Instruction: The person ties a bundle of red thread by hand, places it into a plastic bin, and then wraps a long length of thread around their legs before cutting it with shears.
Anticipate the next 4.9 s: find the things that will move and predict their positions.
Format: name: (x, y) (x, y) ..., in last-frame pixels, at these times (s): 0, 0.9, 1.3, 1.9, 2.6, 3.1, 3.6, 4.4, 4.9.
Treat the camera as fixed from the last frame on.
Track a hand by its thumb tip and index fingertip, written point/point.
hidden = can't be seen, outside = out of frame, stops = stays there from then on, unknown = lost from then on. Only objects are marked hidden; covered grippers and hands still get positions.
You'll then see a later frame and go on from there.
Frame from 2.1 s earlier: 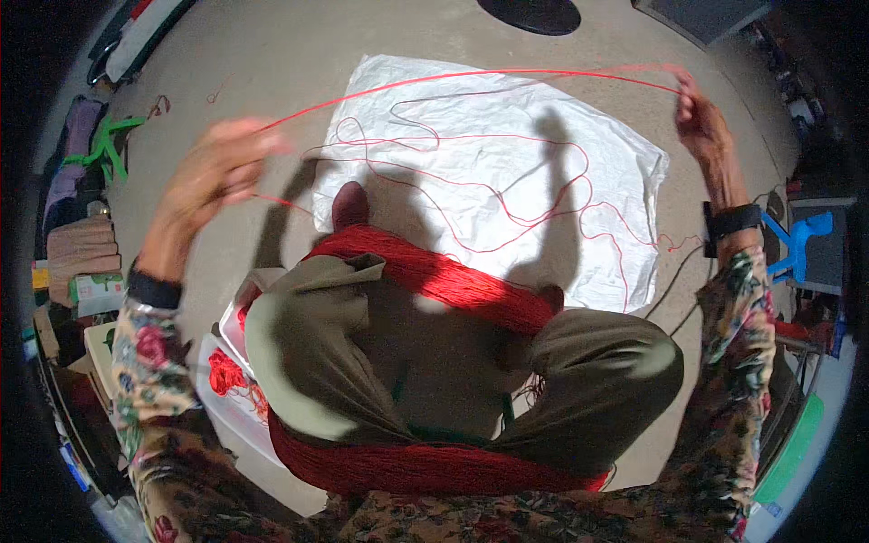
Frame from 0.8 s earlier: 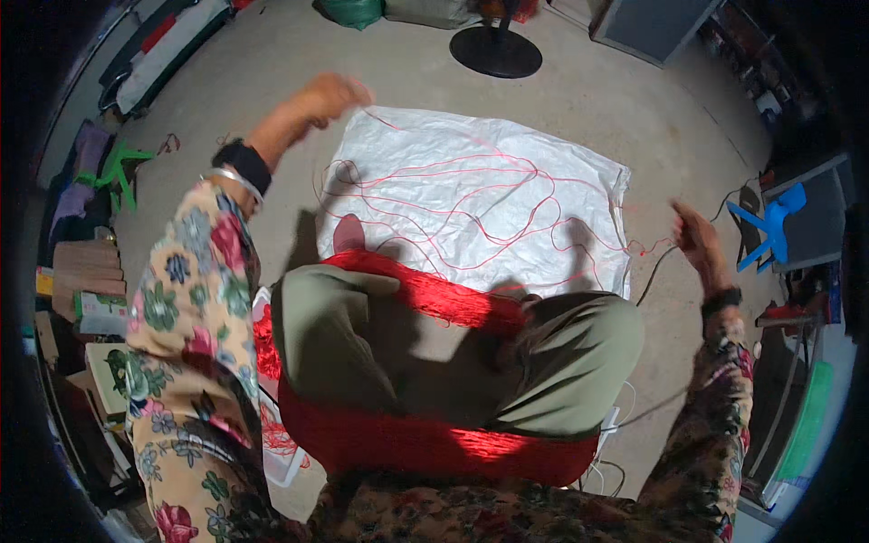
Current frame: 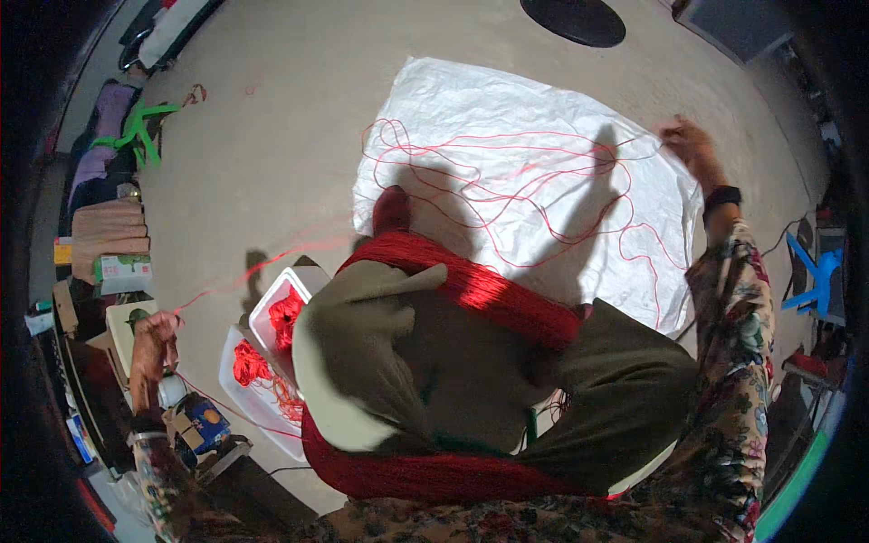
long loose red thread: (496, 183) (499, 256) (532, 224) (485, 203) (496, 346) (519, 489) (511, 228) (520, 224) (521, 237)
left hand: (162, 317)/(170, 324) (129, 83)/(152, 69) (578, 138)/(576, 130) (178, 302)/(183, 316) unknown
right hand: (670, 127)/(670, 117) (760, 340)/(754, 351) (659, 118)/(633, 124) (668, 146)/(659, 148) (693, 489)/(652, 463) (636, 537)/(603, 518) (764, 270)/(753, 271) (662, 132)/(637, 126) (710, 106)/(692, 98)

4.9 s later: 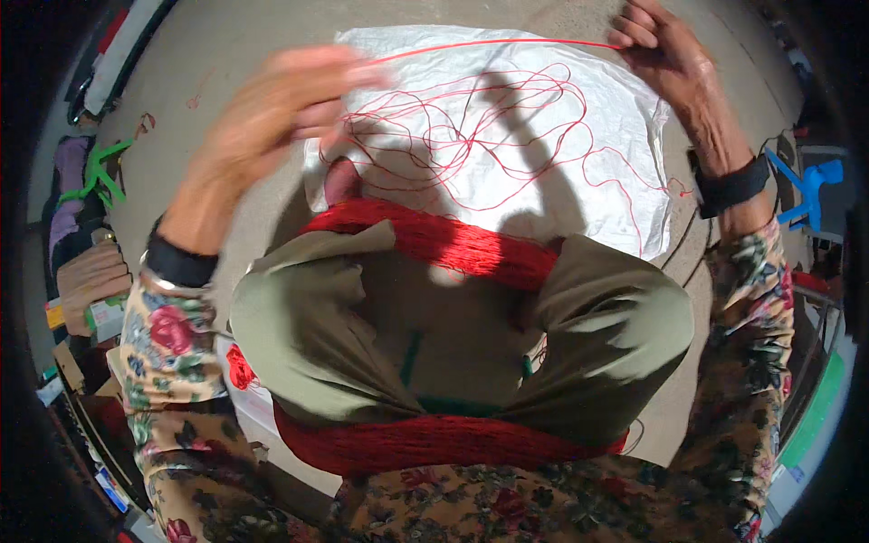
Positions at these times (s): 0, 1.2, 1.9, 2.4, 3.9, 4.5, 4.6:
long loose red thread: (464, 133) (403, 276) (444, 259) (507, 151) (366, 320) (492, 157) (519, 189)
right hand: outside (595, 375)/(554, 295) (775, 336)/(764, 341) (673, 106)/(652, 105) (787, 288)/(775, 292) (669, 98)/(650, 100) (618, 18)/(587, 16)

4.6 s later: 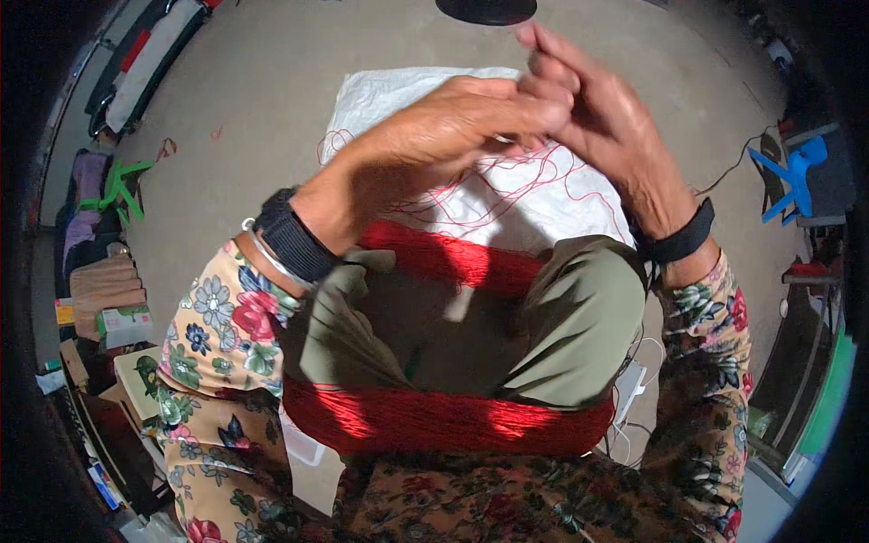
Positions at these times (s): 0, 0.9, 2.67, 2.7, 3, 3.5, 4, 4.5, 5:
long loose red thread: (482, 183) (353, 197) (502, 210) (503, 210) (509, 213) (546, 210) (481, 165) (433, 191) (399, 200)
left hand: (536, 133)/(550, 112) (227, 153)/(272, 167) (546, 173)/(572, 127) (544, 176)/(571, 122) (553, 123)/(580, 139) (605, 117)/(620, 130) (355, 141)/(355, 149) (186, 301)/(191, 303) (47, 248)/(67, 239)
right hand: (548, 53)/(527, 55) (390, 171)/(374, 156) (535, 136)/(510, 164) (537, 137)/(512, 163) (547, 134)/(519, 162) outside (721, 78)/(703, 67) (741, 104)/(733, 98) (363, 82)/(379, 113)

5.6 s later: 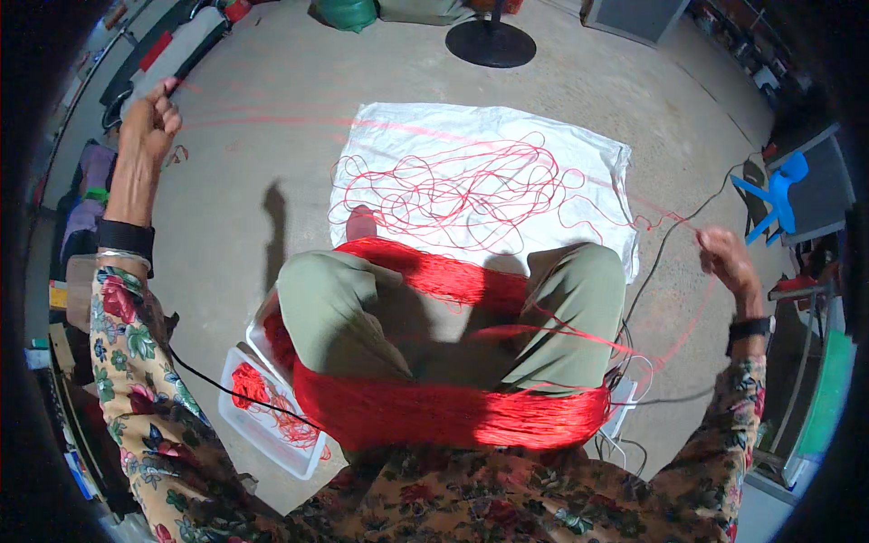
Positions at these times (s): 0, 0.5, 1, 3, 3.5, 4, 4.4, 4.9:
long loose red thread: (455, 183) (484, 176) (464, 166) (387, 223) (425, 206) (425, 211) (438, 205) (440, 205)
left hand: (163, 76)/(174, 72) (464, 100)/(469, 111) (312, 146)/(307, 157) (161, 50)/(187, 38) unknown
right hand: (705, 235)/(701, 243) (612, 140)/(598, 139) (703, 145)/(697, 138) (432, 221)/(425, 222) (484, 257)/(479, 264) (492, 269)/(497, 295) (526, 292)/(516, 294) (467, 342)/(462, 359)

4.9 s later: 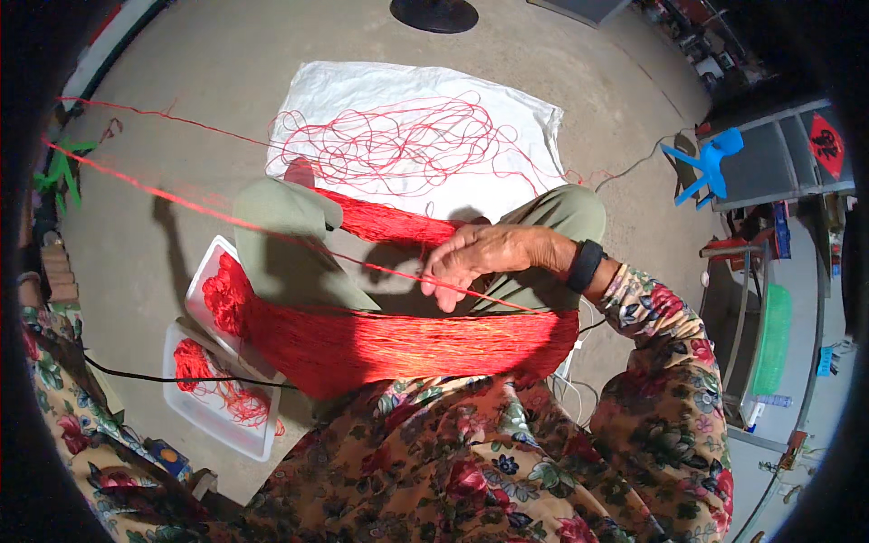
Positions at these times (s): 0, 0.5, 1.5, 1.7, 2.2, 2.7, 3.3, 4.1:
long loose red thread: (394, 143) (376, 126) (372, 121) (384, 122) (377, 125) (342, 132) (323, 142) (324, 147)
large skein of red thread: (401, 346) (401, 346) (374, 317) (379, 321) (373, 323) (364, 333) stops
right hand: (442, 275)/(434, 296) (382, 192)/(352, 203) (236, 202)/(235, 205) (260, 208)/(255, 207) (246, 204)/(237, 206) (336, 289)/(329, 280) (321, 246)/(321, 251) (310, 270)/(312, 261)

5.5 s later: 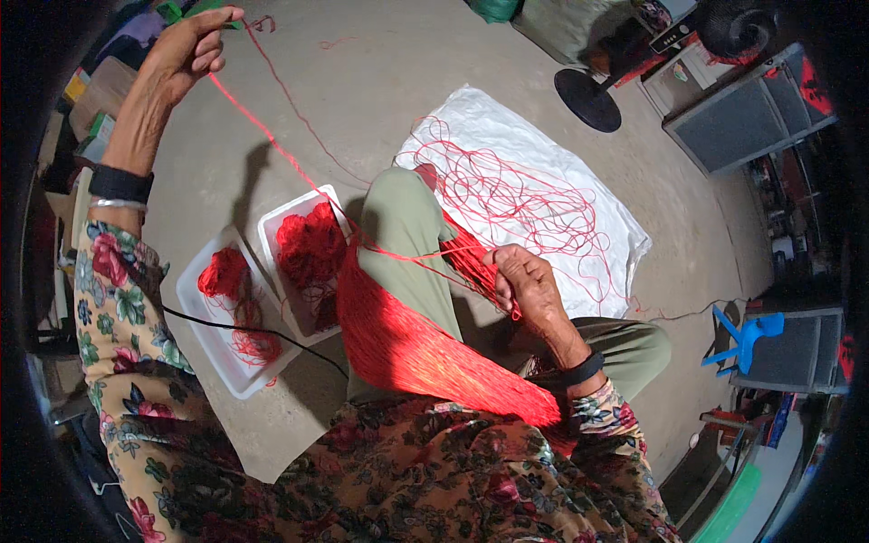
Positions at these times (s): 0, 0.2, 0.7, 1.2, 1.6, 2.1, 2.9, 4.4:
long loose red thread: (509, 201) (512, 198) (505, 202) (507, 207) (499, 212) (538, 223) (658, 269) (609, 247)
left hand: (227, 8)/(240, 13) (236, 16)/(247, 24) outside outside (152, 21)/(165, 15) outside (691, 377)/(688, 351) (555, 398)/(526, 381)
right hand: (500, 256)/(488, 268) (520, 243)/(506, 251) (482, 299)/(475, 303) (379, 264)/(379, 246) (459, 342)/(454, 334) (584, 379)/(570, 379) (684, 371)/(665, 374) (624, 358)/(619, 354)

